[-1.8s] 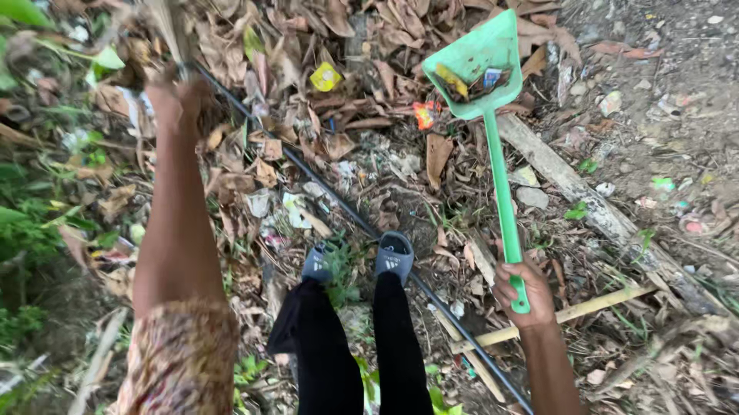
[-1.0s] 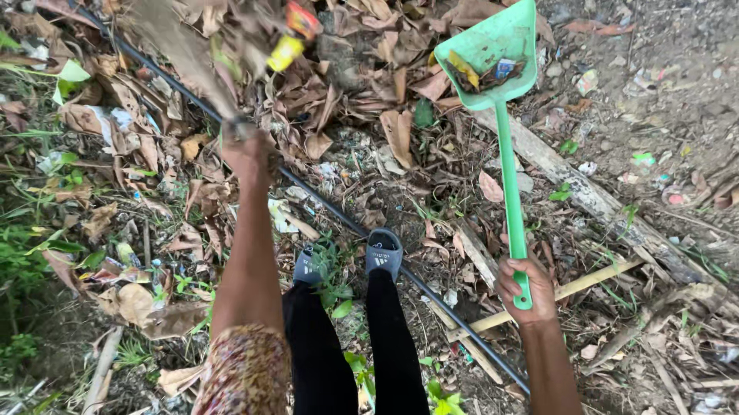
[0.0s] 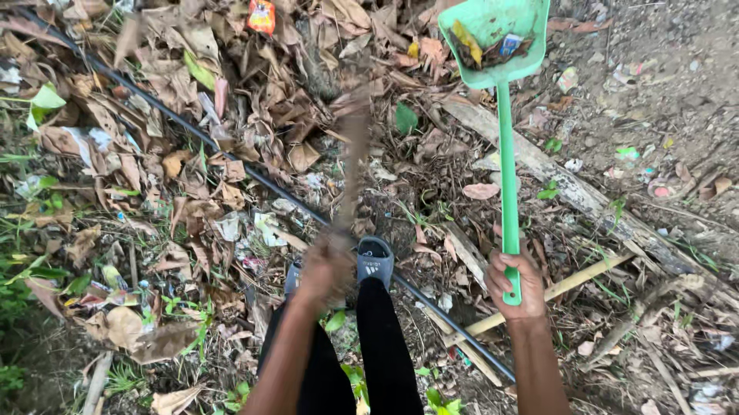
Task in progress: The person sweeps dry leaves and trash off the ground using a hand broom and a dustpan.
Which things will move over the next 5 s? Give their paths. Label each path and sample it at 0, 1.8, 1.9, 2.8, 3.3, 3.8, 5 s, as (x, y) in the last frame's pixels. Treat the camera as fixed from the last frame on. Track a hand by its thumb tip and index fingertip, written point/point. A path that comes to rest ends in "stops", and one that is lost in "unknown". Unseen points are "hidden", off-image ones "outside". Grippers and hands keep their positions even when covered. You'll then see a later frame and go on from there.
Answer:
stick hand broom: (352, 161) (184, 48) (266, 78) (278, 167) (91, 129) (120, 177) (141, 280)
green long-handled dustpan: (501, 78) (498, 55) (499, 45) (437, 57) (380, 54) (306, 62) (150, 81)
left hand: (337, 241)/(347, 236) (239, 112)/(236, 107) (283, 137)/(292, 138) (252, 262)/(250, 236) (175, 220)/(149, 201) (194, 262)/(176, 248) (212, 351)/(225, 320)
right hand: (505, 252)/(496, 225) (490, 212)/(483, 191) (485, 210)/(480, 188) (455, 228)/(448, 206) (423, 242)/(416, 215) (413, 270)/(402, 238) (299, 116)/(289, 122)

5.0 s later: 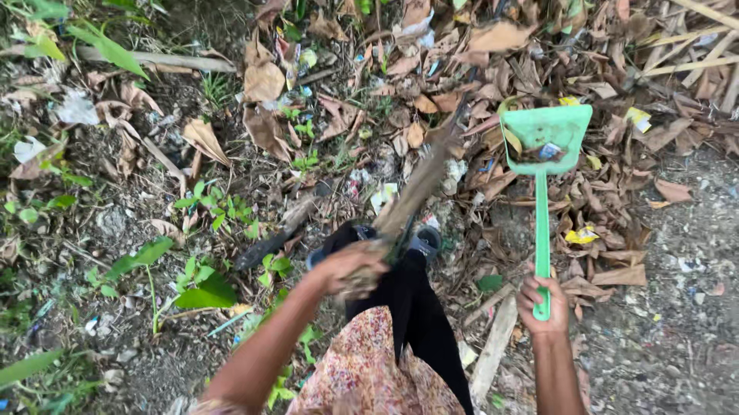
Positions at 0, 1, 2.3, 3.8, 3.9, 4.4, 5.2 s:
stick hand broom: (416, 194) (419, 29) (348, 126) (288, 101) (234, 89) (373, 138) (125, 291)
green long-handled dustpan: (542, 168) (483, 120) (349, 1) outside outside outside outside
left hand: (387, 264)/(390, 250) (408, 149)/(390, 107) (341, 214)/(335, 181) (320, 156)/(306, 151) (300, 132)/(279, 127) (343, 185)/(350, 175) (148, 332)/(154, 322)
right hand: (541, 277)/(530, 264) (513, 228)/(503, 218) (429, 139)/(417, 128) (400, 111)/(395, 97) (406, 119)/(402, 105) (356, 118)/(347, 112) (138, 52)/(145, 64)

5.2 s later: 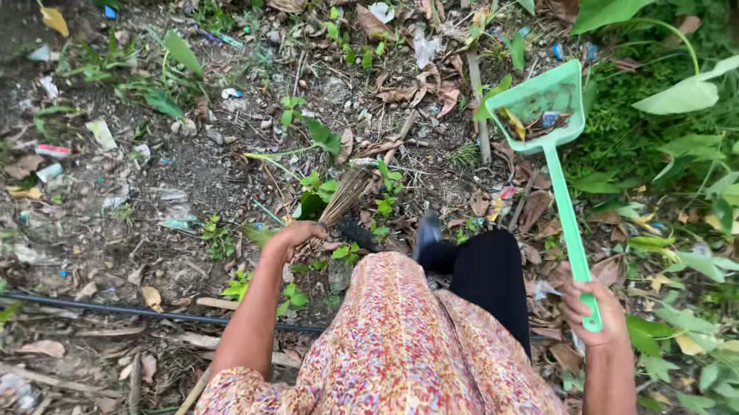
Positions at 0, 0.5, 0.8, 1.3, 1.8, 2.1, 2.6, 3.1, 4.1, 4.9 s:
stick hand broom: (343, 199) (382, 115) (428, 79) outside (458, 33) outside outside outside outside outside
green long-handled dustpan: (546, 141) (521, 90) (530, 45) (548, 13) (563, 3) outside outside outside outside outside
left hand: (320, 233)/(320, 225) (381, 142)/(377, 128) (399, 136)/(394, 120) (429, 32)/(418, 14) (439, 44)/(439, 50) (440, 31)/(439, 13) outside outside outside outside
right hand: (580, 283)/(563, 267) (563, 191)/(546, 185) (569, 148)/(552, 143) (579, 111)/(564, 107) (588, 101)/(573, 98) (595, 94)/(581, 91) (613, 66)/(599, 65) (609, 60)/(591, 63) (601, 36)/(584, 43) outside

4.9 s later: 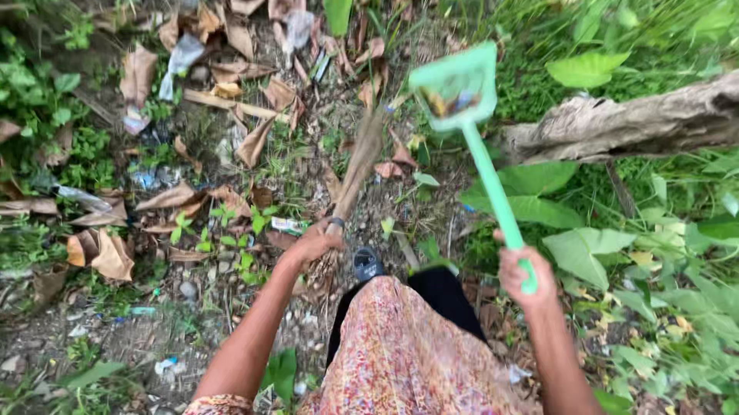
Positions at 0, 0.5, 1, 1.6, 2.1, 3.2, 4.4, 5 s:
stick hand broom: (358, 167) (402, 103) (463, 38) outside (338, 157) (365, 284) (368, 231) (310, 224)
green long-handled dustpan: (465, 120) (491, 3) outside outside outside outside (227, 112) (204, 117)
left hand: (342, 239)/(337, 220) (385, 175)/(376, 164) (475, 81)/(471, 87) (451, 23)/(432, 5) (398, 178)/(386, 176) (403, 267)/(404, 274) (450, 302)/(417, 293) (399, 285)/(365, 278)
right hand: (517, 252)/(497, 237) (560, 157)/(534, 141) (585, 40)/(558, 44) outside outside outside/(456, 9) (365, 60)/(350, 78) (354, 62)/(339, 83)

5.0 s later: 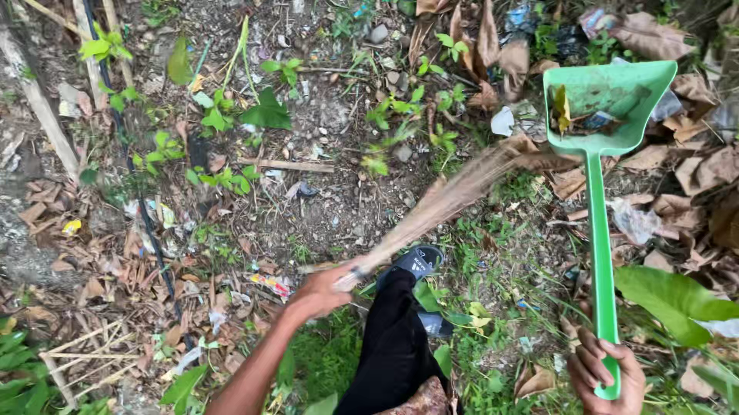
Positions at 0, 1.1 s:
stick hand broom: (427, 217) (550, 229)
green long-handled dustpan: (592, 148) (733, 230)
left hand: (341, 299)/(355, 260) (491, 288)/(498, 251)
right hand: (606, 346)/(583, 311) outside/(627, 380)

